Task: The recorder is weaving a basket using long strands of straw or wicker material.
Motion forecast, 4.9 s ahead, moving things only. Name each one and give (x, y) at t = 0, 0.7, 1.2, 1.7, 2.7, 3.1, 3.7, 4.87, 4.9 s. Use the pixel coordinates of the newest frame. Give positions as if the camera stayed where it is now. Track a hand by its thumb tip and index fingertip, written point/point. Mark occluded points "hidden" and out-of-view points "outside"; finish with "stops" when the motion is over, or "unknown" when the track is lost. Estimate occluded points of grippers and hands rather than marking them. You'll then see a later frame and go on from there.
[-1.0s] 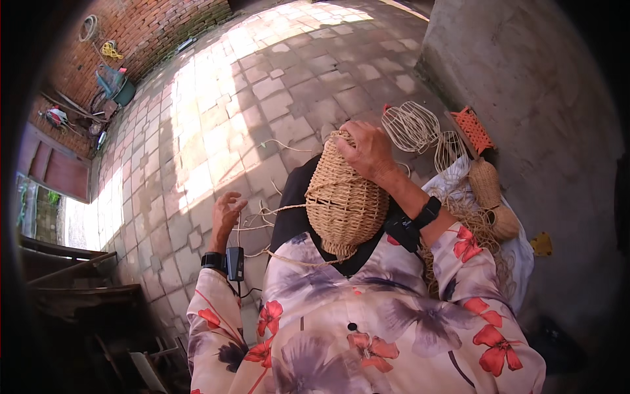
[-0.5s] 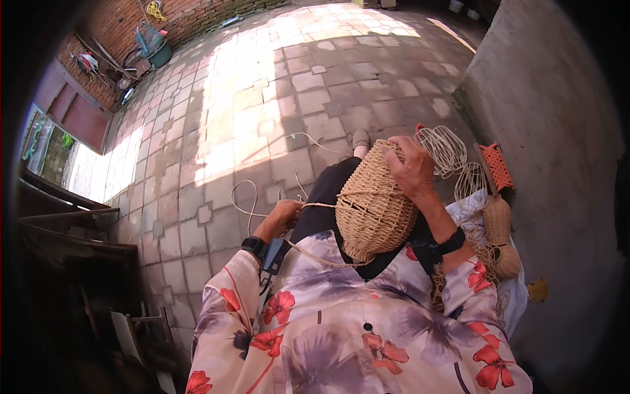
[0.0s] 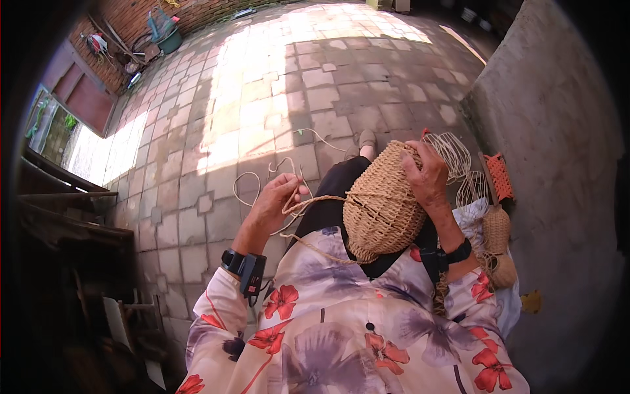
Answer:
long straw weaving strands: (297, 205) (322, 207) (315, 201) (314, 190) (340, 187) (288, 182) (274, 181) (340, 205) (338, 206)
left hand: (292, 176)/(298, 177) (350, 202)/(346, 199) (350, 202)/(346, 196) (340, 186)/(338, 185) (359, 202)/(354, 201) (263, 170)/(259, 164) (228, 148)/(236, 156) (330, 210)/(326, 208) (325, 212)/(321, 209)
right hand: (406, 155)/(410, 145) (406, 156)/(412, 145) (405, 156)/(410, 145) (388, 142)/(393, 142) (394, 143)/(398, 142) (394, 146)/(398, 148) (397, 147)/(401, 147) (403, 148)/(404, 149) (405, 150)/(405, 149)

